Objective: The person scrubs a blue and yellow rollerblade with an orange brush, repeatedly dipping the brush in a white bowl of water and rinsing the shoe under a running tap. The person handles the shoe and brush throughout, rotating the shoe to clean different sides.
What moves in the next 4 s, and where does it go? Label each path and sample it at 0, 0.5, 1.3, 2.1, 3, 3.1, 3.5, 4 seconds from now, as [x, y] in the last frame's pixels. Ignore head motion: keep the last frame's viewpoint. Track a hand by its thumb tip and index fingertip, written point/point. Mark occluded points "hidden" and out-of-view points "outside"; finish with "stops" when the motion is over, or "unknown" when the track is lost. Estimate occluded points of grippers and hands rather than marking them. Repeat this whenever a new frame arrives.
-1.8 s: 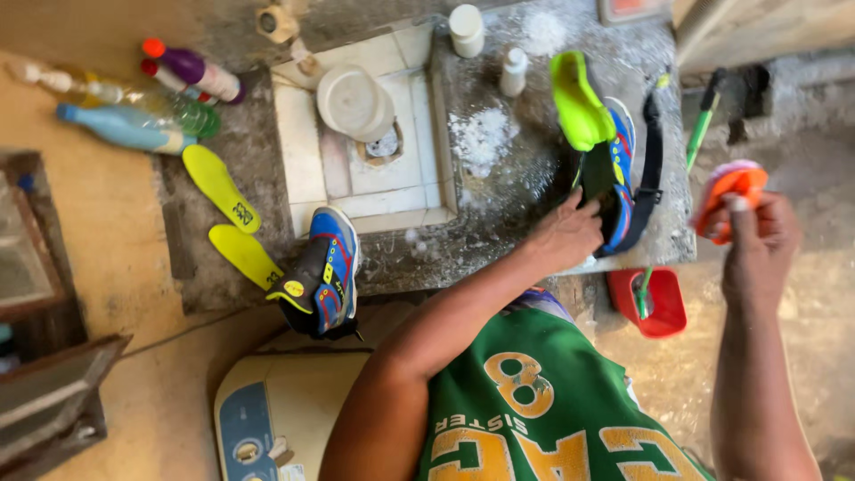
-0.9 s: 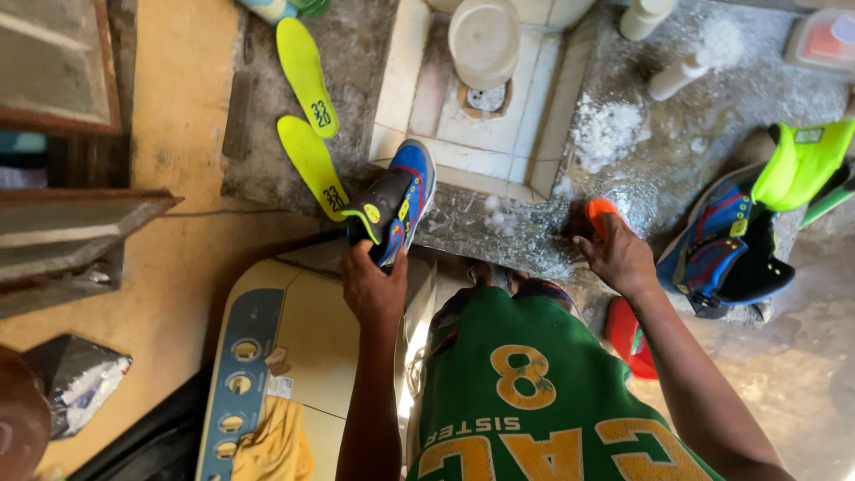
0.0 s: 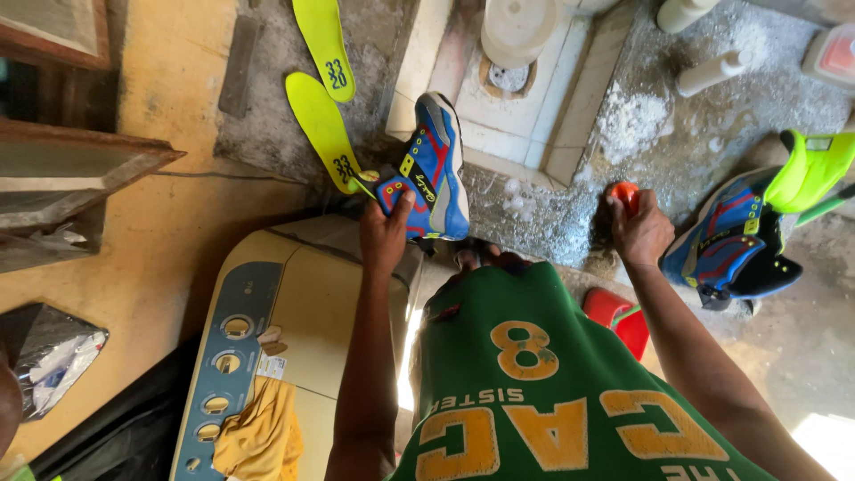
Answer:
orange scrub brush: [624, 198] [643, 193] [664, 175] [630, 4] [499, 111] [500, 84] [465, 72] [472, 95]
blue and yellow shoe: [425, 174] [477, 157] [498, 145] [481, 145] [461, 148] [460, 147] [464, 146] [452, 137]
left hand: [410, 195]/[405, 196] [468, 184]/[465, 178] [506, 147]/[497, 145] [463, 137]/[477, 143] [422, 156]/[453, 146] [425, 155]/[457, 149] [429, 152]/[457, 148] [426, 149]/[445, 143]
right hand: [612, 198]/[635, 203] [631, 197]/[656, 201] [654, 182]/[676, 186] [626, 20]/[631, 9] [490, 121]/[493, 119] [495, 101]/[494, 103] [473, 70]/[470, 70] [465, 91]/[476, 94]

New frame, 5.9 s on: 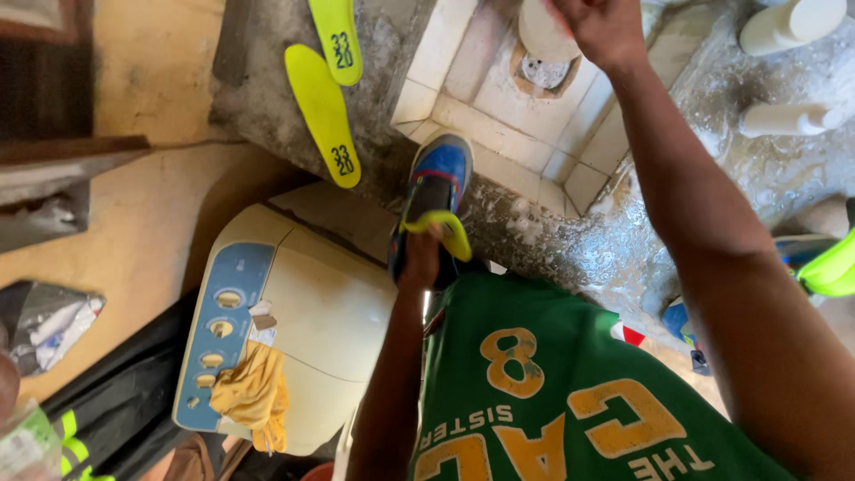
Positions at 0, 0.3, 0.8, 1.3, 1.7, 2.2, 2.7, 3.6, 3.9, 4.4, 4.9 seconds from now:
orange scrub brush: hidden [500, 115] [476, 147] [534, 135] [565, 130] [492, 199] [535, 197] [629, 321] [620, 370] [618, 389] [685, 399]
blue and yellow shoe: [434, 200] [431, 219] [434, 240] [426, 223] [456, 217] [419, 220] [368, 225] [355, 170] [359, 174] stops
blue and yellow shoe with loose strap: [802, 261] [802, 261] [802, 261] [802, 261] [802, 261] [802, 261] [802, 261] [802, 261] [802, 261] [761, 320] [688, 264]
left hand: [432, 211]/[441, 191] [504, 251]/[466, 198] [475, 251]/[452, 215] [464, 256]/[453, 229] [396, 253]/[416, 243] [381, 238]/[384, 204] [329, 243]/[358, 222] [479, 259]/[441, 222] [547, 287]/[528, 230] [754, 459]/[782, 411] [707, 344]/[716, 336]
right hand: outside/[556, 0] [494, 115]/[499, 128] [459, 152]/[474, 153] [533, 119]/[531, 134] [578, 111]/[573, 133] [478, 207]/[483, 192] [528, 208]/[530, 208] [612, 329]/[637, 320] [633, 366]/[635, 369] [627, 387]/[631, 390] [686, 406]/[690, 389]

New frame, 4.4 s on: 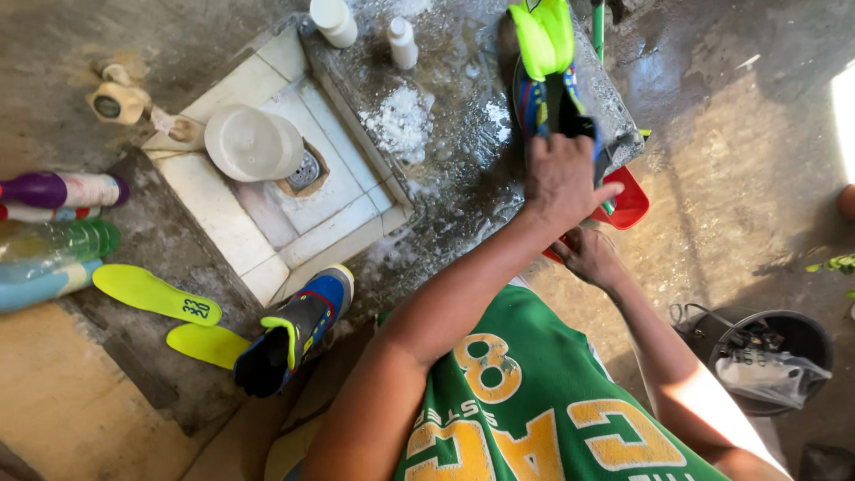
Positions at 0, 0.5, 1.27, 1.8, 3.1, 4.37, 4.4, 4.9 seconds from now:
orange scrub brush: [553, 251] [570, 206] [332, 176] [288, 177] [374, 168] [343, 270] [345, 248] [366, 196]
blue and yellow shoe with loose strap: [554, 104] [480, 138] [362, 212] [339, 236] [363, 237] [370, 231] [365, 268] [373, 257]
left hand: [615, 189]/[579, 146] [472, 180]/[477, 168] [297, 329]/[328, 269] [242, 303]/[259, 286] [341, 311]/[236, 270] [372, 289]/[308, 243] [372, 290]/[308, 242] [370, 287]/[300, 235]
right hand: [551, 243]/[563, 240] [572, 210]/[569, 196] [380, 272]/[336, 187] [338, 281]/[275, 213] [390, 268]/[352, 196] [350, 280]/[355, 252] [345, 271]/[352, 248] [365, 208]/[371, 197]

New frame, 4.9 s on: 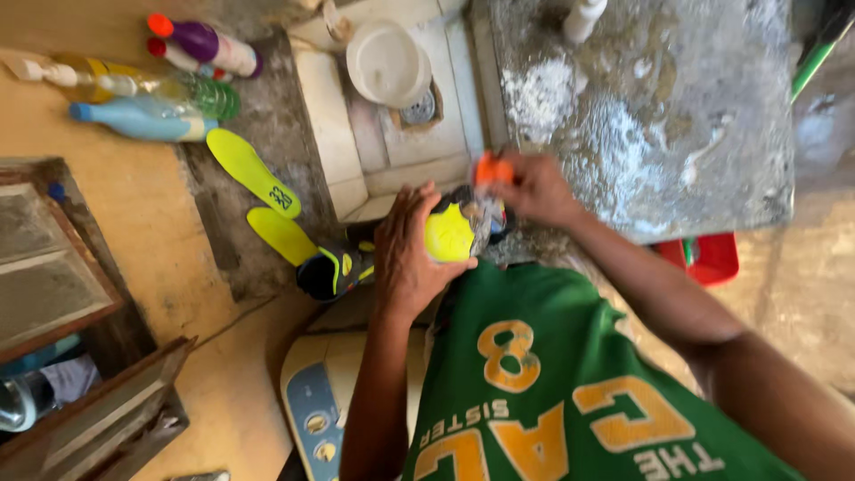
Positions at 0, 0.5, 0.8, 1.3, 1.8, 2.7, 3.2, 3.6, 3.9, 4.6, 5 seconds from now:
orange scrub brush: [492, 171] [484, 143] [476, 165] [463, 184] [492, 162] [505, 149] [497, 168] [461, 181] [464, 149] [507, 116] [576, 78]
blue and yellow shoe with loose strap: [464, 227] [464, 216] [452, 211] [440, 200] [456, 205] [457, 215] [448, 210] [453, 227] [461, 216] [511, 198] [561, 183]
left hand: [469, 263]/[430, 192] [467, 256]/[427, 181] [461, 240]/[416, 170] [465, 222]/[423, 147] [472, 230]/[423, 162] [474, 232]/[419, 174] [471, 222]/[418, 160] [478, 230]/[428, 163] [477, 230]/[429, 166] [533, 221]/[495, 133] [444, 206]/[403, 171]
right hand: [487, 184]/[495, 173] [484, 172]/[485, 168] [453, 186]/[458, 177] [460, 189]/[472, 181] [481, 166]/[478, 161] [491, 169]/[493, 157] [491, 195]/[494, 180] [466, 171]/[468, 161] [463, 148]/[464, 151] [527, 222]/[499, 128] [596, 189]/[572, 97]

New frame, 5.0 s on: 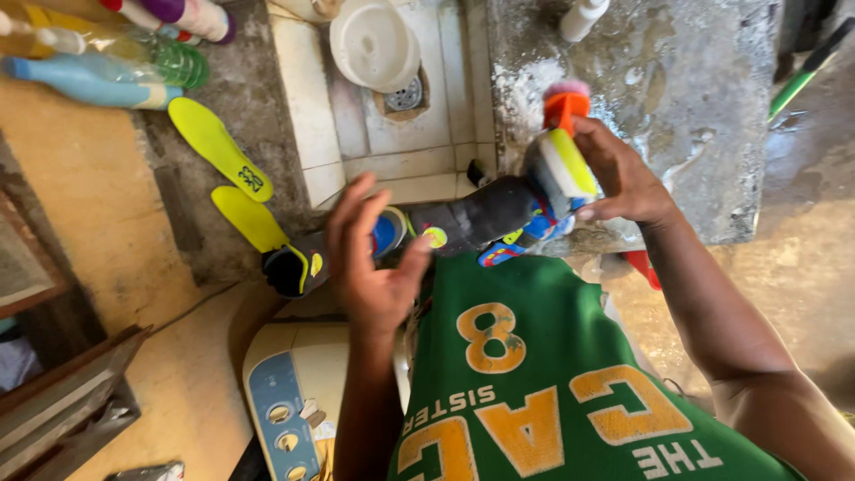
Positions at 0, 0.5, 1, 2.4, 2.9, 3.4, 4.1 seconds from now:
orange scrub brush: [566, 103] [676, 82] [750, 42] [528, 148] [396, 161] [333, 173] [357, 177]
blue and yellow shoe: [314, 259] [314, 259] [314, 259] [325, 242] [304, 259] [297, 225] [311, 209]
blue and yellow shoe with loose strap: [541, 198] [651, 169] [704, 150] [691, 145] stops
left hand: [424, 231]/[383, 194] [340, 247]/[315, 229] [270, 271]/[267, 266] [308, 273]/[301, 237] [268, 294]/[287, 246] [316, 234]/[311, 221] [294, 230]/[205, 250]
right hand: [577, 218]/[561, 120] [705, 156]/[669, 112] [747, 98]/[731, 73] [533, 162]/[541, 151] [401, 180]/[409, 166] [343, 225]/[331, 186] [373, 225]/[362, 192]

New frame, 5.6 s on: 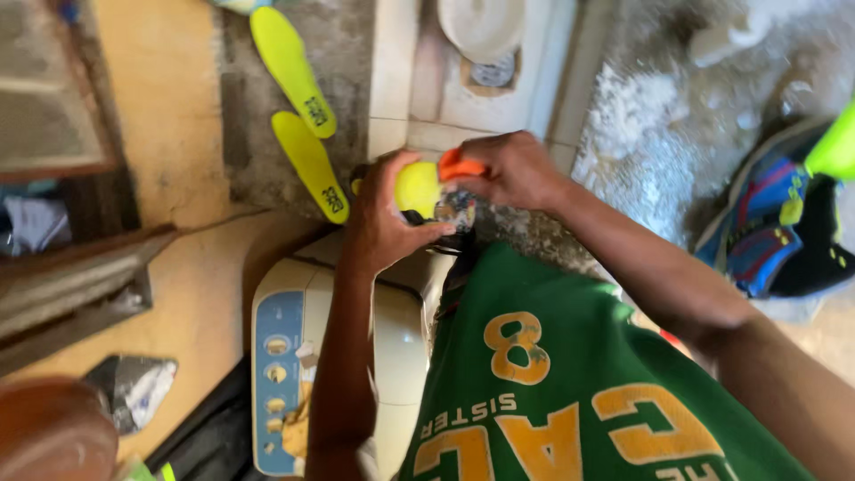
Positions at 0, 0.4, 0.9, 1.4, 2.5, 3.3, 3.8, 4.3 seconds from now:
orange scrub brush: [460, 167] [430, 167] [434, 167] [426, 145] [463, 196] [471, 181] [426, 174] [461, 127]
blue and yellow shoe: [430, 200] [430, 215] [428, 213] [422, 216] [423, 224] [396, 214] [385, 200] [386, 193]
left hand: [450, 231]/[416, 156] [435, 250]/[415, 154] [439, 245]/[416, 149] [438, 256]/[415, 159] [432, 255]/[398, 179] [438, 285]/[423, 258] [416, 273]/[412, 256] [405, 269]/[402, 258]
right hand: [434, 198]/[430, 178] [421, 193]/[420, 171] [429, 207]/[420, 179] [412, 181]/[418, 163] [470, 198]/[466, 198] [471, 163]/[471, 178] [421, 190]/[445, 185] [448, 146]/[477, 128]

